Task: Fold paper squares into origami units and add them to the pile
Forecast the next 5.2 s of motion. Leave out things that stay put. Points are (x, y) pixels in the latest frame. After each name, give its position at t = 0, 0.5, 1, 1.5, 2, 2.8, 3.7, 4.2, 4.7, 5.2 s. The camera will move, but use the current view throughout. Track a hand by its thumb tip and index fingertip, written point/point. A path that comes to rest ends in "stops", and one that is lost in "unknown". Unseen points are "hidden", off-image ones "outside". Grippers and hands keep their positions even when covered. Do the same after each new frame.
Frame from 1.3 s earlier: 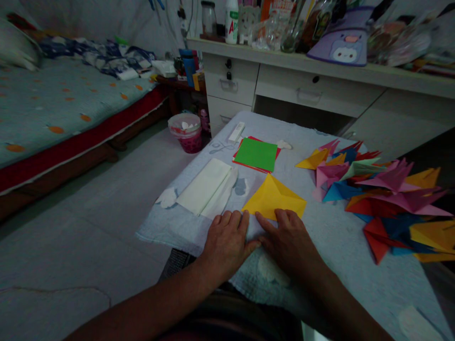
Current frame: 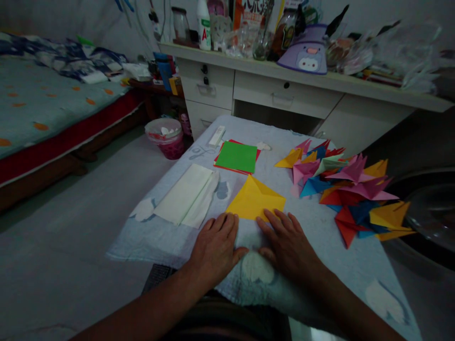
left hand: (245, 246)/(239, 220) (242, 244)/(235, 220) (238, 244)/(234, 221) (256, 229)/(266, 205) (245, 233)/(255, 232) (233, 214)/(238, 213) (240, 227)/(242, 223) (237, 219)/(238, 221) (235, 216)/(235, 218) (236, 214)/(234, 215)
right hand: (260, 247)/(257, 221) (277, 248)/(274, 223) (286, 231)/(284, 230) (273, 222)/(274, 222) (276, 225)/(274, 205) (274, 230)/(268, 230) (271, 227)/(267, 229) (269, 218)/(270, 224) stops

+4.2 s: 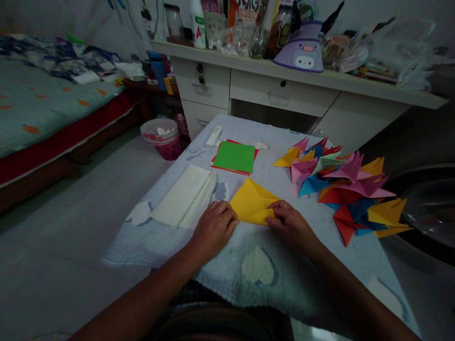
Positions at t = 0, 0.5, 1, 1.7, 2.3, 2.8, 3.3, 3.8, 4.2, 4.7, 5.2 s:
left hand: (236, 221)/(237, 222) (234, 217)/(234, 219) (235, 215)/(233, 216) (234, 214)/(233, 215) (234, 214)/(233, 215) (255, 239)/(260, 226) (255, 241)/(260, 224) (256, 243)/(260, 224) (256, 243)/(260, 224) (256, 243)/(259, 223) (249, 256)/(253, 231)
right hand: (268, 218)/(269, 224) (268, 218)/(274, 226) (268, 217)/(272, 223) (269, 215)/(272, 221) (268, 215)/(272, 221) (268, 215)/(271, 221) (272, 214)/(274, 221) (271, 213)/(274, 220) (286, 208)/(282, 207) (268, 230)/(254, 224) (258, 232)/(250, 222)

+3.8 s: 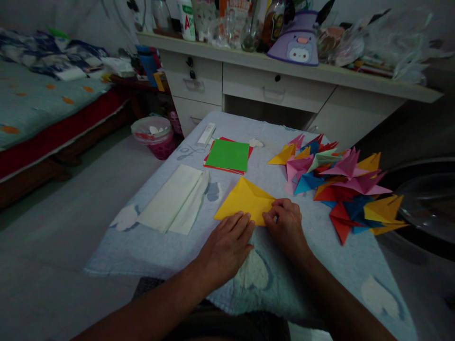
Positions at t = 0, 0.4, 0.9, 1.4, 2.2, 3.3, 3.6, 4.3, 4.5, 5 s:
left hand: (250, 245)/(255, 225) (251, 245)/(255, 225) (250, 245)/(254, 223) (243, 259)/(247, 232) (232, 262)/(230, 227) (231, 260)/(232, 250) (238, 247)/(244, 228) (241, 245)/(245, 227) stops
right hand: (266, 213)/(269, 220) (281, 207)/(277, 207) (263, 231)/(248, 225) (253, 233)/(244, 223) (251, 236)/(243, 223) (248, 239)/(243, 224) (247, 242)/(240, 226) (266, 246)/(260, 229) (272, 246)/(267, 230) (285, 231)/(282, 237)

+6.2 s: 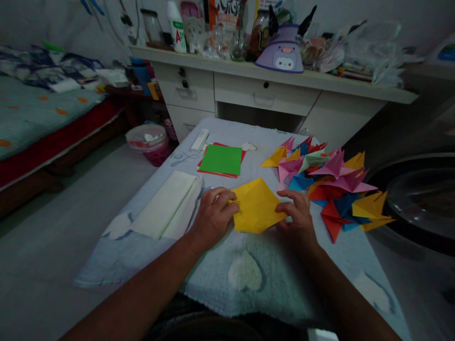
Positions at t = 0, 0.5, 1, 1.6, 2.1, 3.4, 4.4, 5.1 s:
yellow origami paper square: (255, 206) (258, 201) (253, 194) (251, 202) (250, 202) stops
left hand: (233, 208)/(238, 212) (238, 215)/(238, 193) (232, 217)/(240, 215) (230, 218)/(235, 218) (227, 222)/(231, 220) (229, 220)/(226, 221) (235, 221)/(233, 222) (234, 218)/(230, 219)
right hand: (281, 212)/(278, 213) (285, 215)/(279, 218) (277, 217)/(271, 214) (270, 222)/(262, 218) (270, 219)/(268, 219) (263, 217)/(268, 223) (265, 218)/(269, 224) (264, 215)/(270, 221)

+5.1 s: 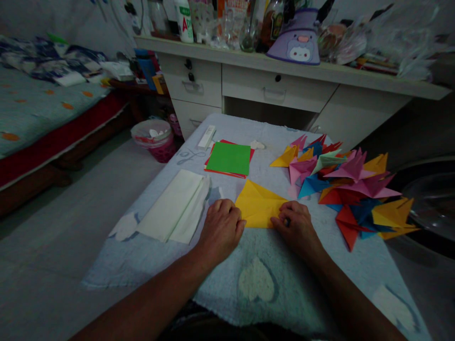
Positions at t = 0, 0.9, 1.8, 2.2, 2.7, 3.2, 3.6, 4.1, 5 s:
left hand: (243, 221)/(239, 222) (249, 228)/(256, 225) (256, 239)/(261, 230) (247, 237)/(249, 233) (228, 243)/(228, 234) (229, 243)/(238, 231) (228, 242)/(234, 233) (227, 242)/(232, 232) (231, 211)/(243, 205)
right hand: (274, 218)/(281, 225) (275, 216)/(281, 223) (276, 224)/(268, 224) (268, 240)/(257, 227) (247, 252)/(242, 228) (246, 250)/(240, 226) (256, 248)/(254, 227) (277, 248)/(278, 230) (275, 219)/(273, 198)

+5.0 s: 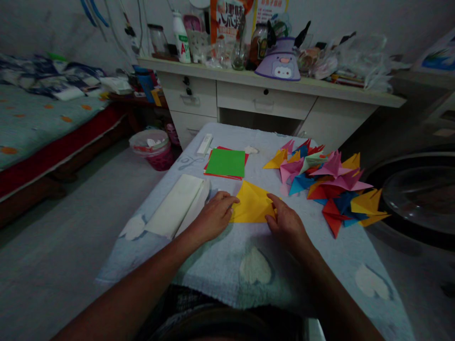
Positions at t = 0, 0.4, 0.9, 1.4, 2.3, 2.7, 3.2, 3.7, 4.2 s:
yellow origami paper square: (252, 204) (250, 198) (243, 191) (248, 197) (247, 212) stops
left hand: (230, 209)/(240, 203) (235, 206)/(245, 198) (243, 219)/(240, 196) (237, 235)/(239, 208) (241, 234)/(245, 234) (239, 228)/(242, 228) (237, 217)/(235, 221) (236, 216)/(233, 218) (236, 215)/(233, 218)
right hand: (269, 215)/(267, 196) (280, 212)/(274, 209) (264, 232)/(255, 215) (272, 229)/(265, 228) (275, 234)/(269, 235) (270, 235)/(266, 234) (270, 230)/(269, 233) stops

